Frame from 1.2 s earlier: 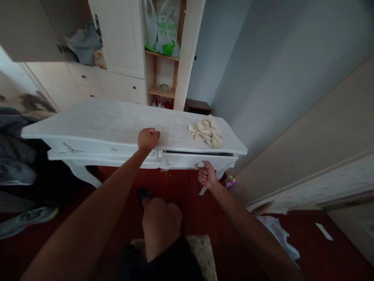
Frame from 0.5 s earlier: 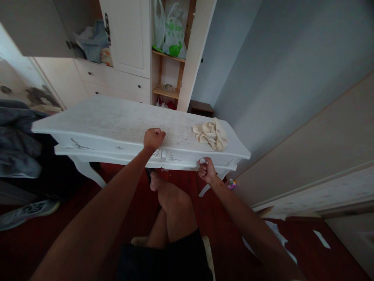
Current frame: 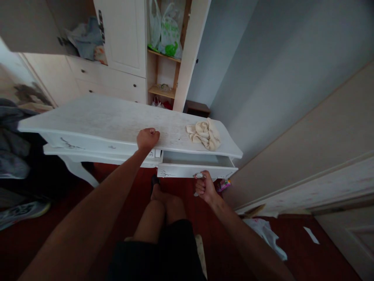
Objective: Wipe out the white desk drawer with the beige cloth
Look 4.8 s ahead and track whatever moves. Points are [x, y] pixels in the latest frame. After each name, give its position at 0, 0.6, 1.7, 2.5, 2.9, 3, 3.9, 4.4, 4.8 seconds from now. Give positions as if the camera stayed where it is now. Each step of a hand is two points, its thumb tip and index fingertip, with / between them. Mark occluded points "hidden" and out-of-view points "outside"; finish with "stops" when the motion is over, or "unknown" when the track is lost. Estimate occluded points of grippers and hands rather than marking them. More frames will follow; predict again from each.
white desk drawer: [197, 165] [198, 179] [200, 186] [200, 186] [200, 186] [200, 186] [195, 180] [198, 182] [200, 184]
beige cloth: [203, 134] [203, 134] [210, 142] [180, 178] [185, 172] [187, 171] [223, 196] [201, 194] [172, 185]
left hand: [156, 134]/[154, 138] [156, 132]/[155, 136] [202, 148]/[205, 137] [189, 185]/[185, 165] [186, 168]/[183, 156] [187, 168]/[185, 157] [219, 204]/[230, 199] [198, 202]/[206, 203] [169, 187]/[176, 184]
right hand: [201, 171]/[197, 177] [206, 200]/[198, 208] [216, 242]/[202, 238] [228, 224]/[220, 220] [214, 222]/[207, 221] [214, 222]/[206, 220] [209, 219]/[202, 219] stops

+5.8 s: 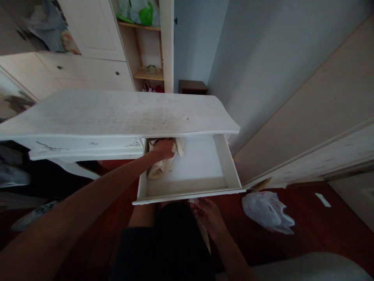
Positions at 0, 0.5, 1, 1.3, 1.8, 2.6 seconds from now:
beige cloth: [165, 156] [218, 151] [227, 175] [231, 164] [221, 153] [184, 168]
left hand: [171, 152]/[173, 145] [217, 142]/[212, 138] [232, 179]/[232, 170] [239, 164]/[246, 153] [223, 149]/[234, 138] [178, 162]/[187, 150]

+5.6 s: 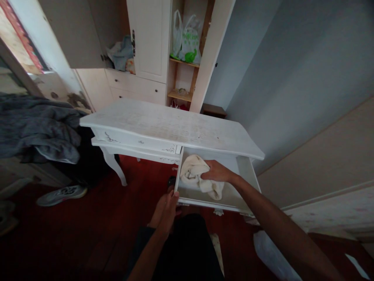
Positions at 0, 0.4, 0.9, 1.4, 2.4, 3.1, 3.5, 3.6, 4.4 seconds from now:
beige cloth: [197, 174] [180, 152] [172, 187] [154, 176] [169, 147] [162, 185] [167, 170] [168, 166] [152, 192]
left hand: [177, 191]/[178, 191] [179, 192]/[178, 191] [175, 212]/[174, 195] [149, 202]/[154, 187] [178, 153]/[171, 150] [163, 190]/[161, 186] [170, 173]/[166, 170] [172, 169]/[168, 164] [161, 194]/[152, 189]
right hand: [202, 177]/[197, 172] [183, 162]/[180, 152] [183, 198]/[170, 194] [172, 184]/[156, 170] [208, 244]/[203, 241] [207, 218]/[212, 230] [211, 217]/[220, 233] [214, 215]/[222, 232] [218, 210]/[218, 225]

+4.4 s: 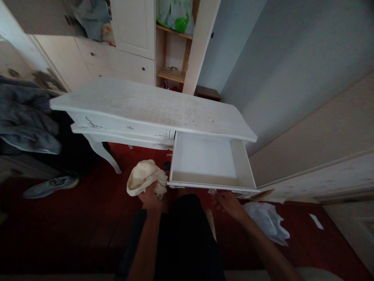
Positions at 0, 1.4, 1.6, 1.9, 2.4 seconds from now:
beige cloth: [147, 178] [214, 212] [241, 221] [239, 211] [237, 199]
left hand: [156, 180]/[146, 175] [222, 214]/[216, 205] [248, 228]/[240, 215] [235, 229]/[230, 219] [202, 197]/[203, 193]
right hand: [212, 190]/[212, 203] [225, 222]/[223, 205] [250, 230]/[251, 216] unknown

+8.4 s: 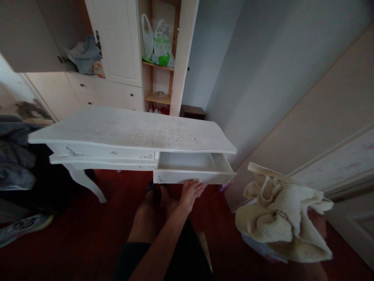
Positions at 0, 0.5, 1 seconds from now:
white desk drawer: [192, 168] [189, 158] [190, 157]
left hand: [200, 179]/[195, 181] [195, 159]/[193, 160] [189, 152]/[186, 153]

